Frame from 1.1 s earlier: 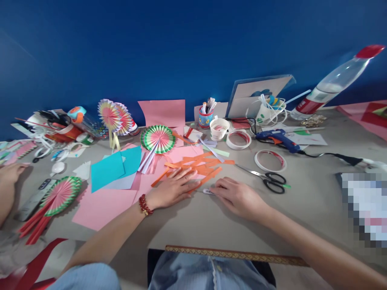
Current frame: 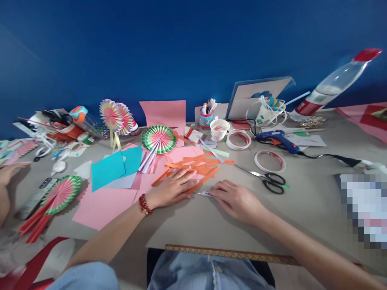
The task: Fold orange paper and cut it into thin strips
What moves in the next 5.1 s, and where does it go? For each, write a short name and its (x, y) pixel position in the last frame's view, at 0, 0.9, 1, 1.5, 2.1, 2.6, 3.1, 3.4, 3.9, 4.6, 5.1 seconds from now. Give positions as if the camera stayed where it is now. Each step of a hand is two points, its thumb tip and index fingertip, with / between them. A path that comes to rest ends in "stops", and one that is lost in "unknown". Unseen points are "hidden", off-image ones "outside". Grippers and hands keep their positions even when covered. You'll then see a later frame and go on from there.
small white craft knife: (206, 194) (205, 195) (203, 195) (204, 197) (202, 199) (202, 199) (199, 200) stops
left hand: (190, 196)/(200, 180) (187, 200)/(199, 186) (187, 200)/(199, 186) (188, 200)/(199, 187) (188, 201)/(199, 187) (184, 204)/(197, 188) (184, 204)/(196, 189) (184, 204)/(197, 189) (184, 205)/(196, 189) (181, 204)/(191, 195) (182, 205)/(194, 194)
right hand: (219, 196)/(209, 195) (217, 197)/(207, 196) (217, 197)/(207, 197) (216, 199)/(206, 199) (215, 201)/(205, 201) (214, 202)/(204, 200) (212, 202)/(203, 203) (211, 204)/(203, 204) stops

